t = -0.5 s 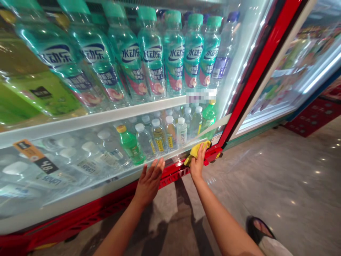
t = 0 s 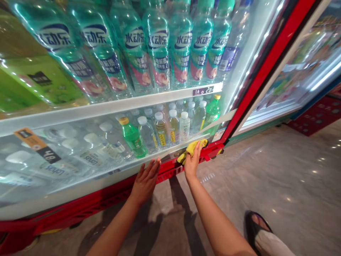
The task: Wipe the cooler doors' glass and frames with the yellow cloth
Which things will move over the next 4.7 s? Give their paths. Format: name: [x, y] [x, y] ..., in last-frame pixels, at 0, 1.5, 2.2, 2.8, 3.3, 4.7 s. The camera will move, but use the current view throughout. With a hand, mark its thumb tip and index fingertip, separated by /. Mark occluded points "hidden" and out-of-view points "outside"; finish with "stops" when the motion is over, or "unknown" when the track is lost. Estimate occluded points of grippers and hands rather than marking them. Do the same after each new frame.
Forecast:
yellow cloth with black trim: [193, 149] [162, 151] [154, 144] [133, 160] [126, 170] [163, 169]
left hand: [154, 177]/[162, 164] [120, 191]/[127, 174] [108, 197]/[111, 180] [107, 202]/[106, 184] [103, 205]/[104, 187] [101, 213]/[106, 193]
right hand: [189, 154]/[200, 141] [168, 160]/[154, 145] [155, 158]/[139, 143] [137, 171]/[118, 164] [125, 179]/[107, 177] [160, 179]/[148, 179]

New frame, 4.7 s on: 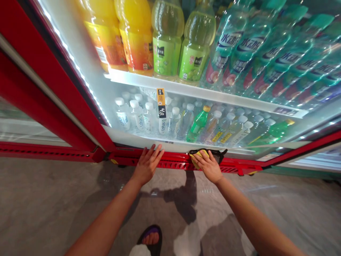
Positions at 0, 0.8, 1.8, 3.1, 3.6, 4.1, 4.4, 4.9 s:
yellow cloth with black trim: [205, 156] [176, 144] [159, 148] [121, 145] [97, 113] outside hidden hidden
left hand: [154, 163]/[164, 151] [146, 164]/[151, 149] [124, 167]/[126, 151] [99, 165]/[87, 148] [77, 150]/[54, 127] [1, 101]/outside unknown
right hand: [199, 163]/[190, 157] [172, 153]/[162, 147] [154, 157]/[142, 152] [113, 156]/[98, 152] [90, 128]/[70, 123] outside unknown

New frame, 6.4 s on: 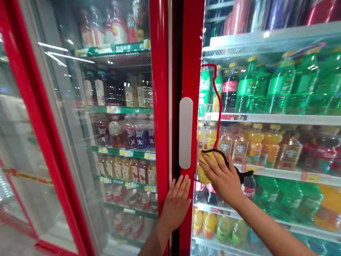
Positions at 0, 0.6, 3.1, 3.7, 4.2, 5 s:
yellow cloth with black trim: [215, 166] [192, 123] [194, 203] hidden hidden hidden
red-framed glass cooler door with white handle: [266, 124] [266, 124] [315, 85] hidden hidden hidden
left hand: [186, 195]/[190, 179] [171, 176]/[178, 155] [192, 121]/[196, 138] unknown
right hand: [208, 175]/[197, 166] [186, 135]/[176, 126] [192, 181]/[195, 170] unknown

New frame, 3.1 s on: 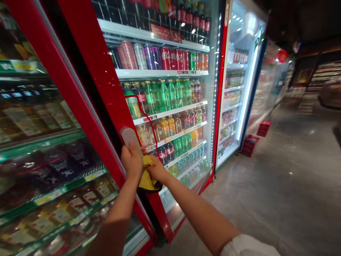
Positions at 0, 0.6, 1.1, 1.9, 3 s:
yellow cloth with black trim: [149, 176] [245, 214] outside outside outside
red-framed glass cooler door with white handle: [170, 110] [204, 123] [287, 139] [287, 89] [287, 89]
left hand: [133, 143]/[137, 148] [224, 190]/[213, 163] outside [337, 181]/outside [340, 90]/outside
right hand: [144, 168]/[143, 163] [226, 206]/[218, 189] outside/[326, 203] outside outside

